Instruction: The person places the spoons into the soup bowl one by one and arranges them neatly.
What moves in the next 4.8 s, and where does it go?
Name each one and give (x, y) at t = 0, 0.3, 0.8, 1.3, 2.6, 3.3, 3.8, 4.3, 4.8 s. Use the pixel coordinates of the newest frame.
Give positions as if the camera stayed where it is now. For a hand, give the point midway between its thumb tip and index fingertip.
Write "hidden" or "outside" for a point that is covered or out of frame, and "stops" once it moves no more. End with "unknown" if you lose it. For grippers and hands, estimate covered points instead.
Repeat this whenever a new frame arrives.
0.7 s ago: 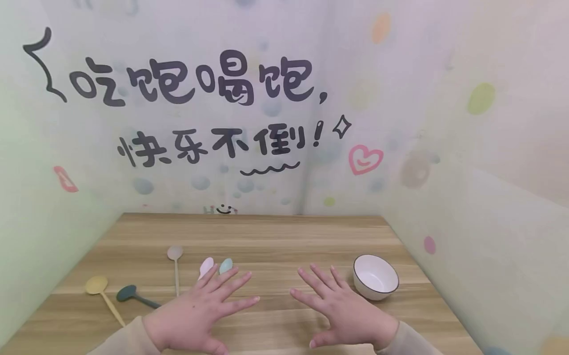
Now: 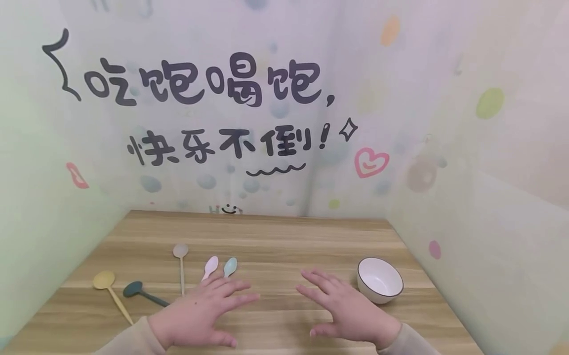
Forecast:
white bowl with dark rim: (380, 280) (380, 280) (380, 280) (380, 280) hidden (371, 280) (354, 281) (331, 280) (312, 279)
left hand: (249, 318) (244, 307) (228, 292) (220, 291) stops
right hand: (303, 310) (310, 299) (329, 286) (348, 273) unknown

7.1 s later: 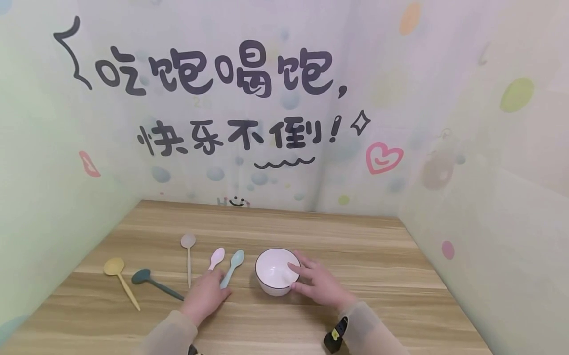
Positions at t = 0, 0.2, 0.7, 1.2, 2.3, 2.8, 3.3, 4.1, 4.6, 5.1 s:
light blue spoon: (229, 273) (229, 273) (229, 273) (228, 272) (235, 255) (242, 255) (248, 258) (256, 257) (262, 257) (264, 258)
left hand: (227, 283) (228, 285) (226, 281) (224, 280) (226, 265) (232, 261) (238, 261) (247, 256) (254, 256) (257, 255)

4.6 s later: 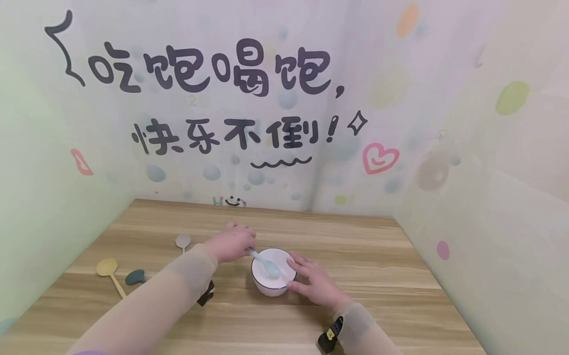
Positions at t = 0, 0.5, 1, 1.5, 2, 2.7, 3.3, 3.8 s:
left hand: (250, 256) (253, 256) (258, 254) (262, 249) (258, 246) (238, 245) (216, 248) (202, 251)

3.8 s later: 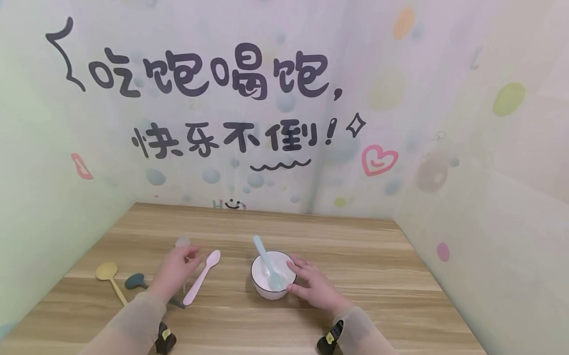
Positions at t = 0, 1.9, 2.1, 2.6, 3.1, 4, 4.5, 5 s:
left hand: (202, 254) (201, 274) (203, 276) (203, 280) (202, 280) stops

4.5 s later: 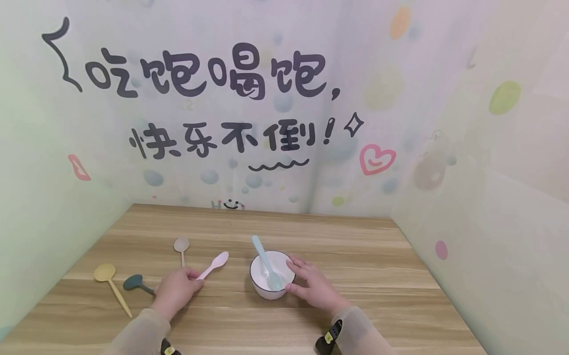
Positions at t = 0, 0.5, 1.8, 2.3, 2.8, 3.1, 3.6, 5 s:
light pink spoon: (204, 274) (205, 270) (214, 261) (220, 258) (225, 256) (228, 255) (235, 256) (253, 261)
left hand: (201, 280) (202, 276) (208, 267) (215, 264) (220, 261) (223, 259) (230, 259) (248, 261)

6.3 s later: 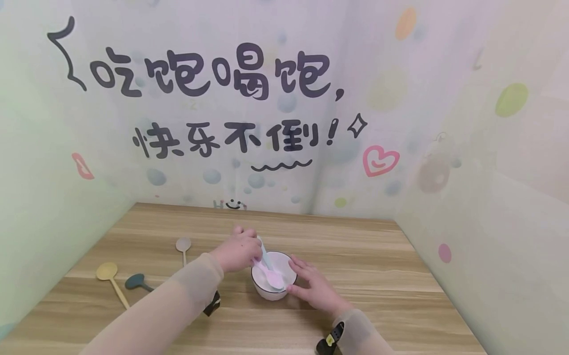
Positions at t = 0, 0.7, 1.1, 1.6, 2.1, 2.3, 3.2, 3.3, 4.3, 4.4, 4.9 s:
left hand: (255, 263) (257, 262) (258, 259) (259, 256) (260, 254) (257, 254) (234, 253) (229, 253) (202, 259) (200, 259) (193, 261)

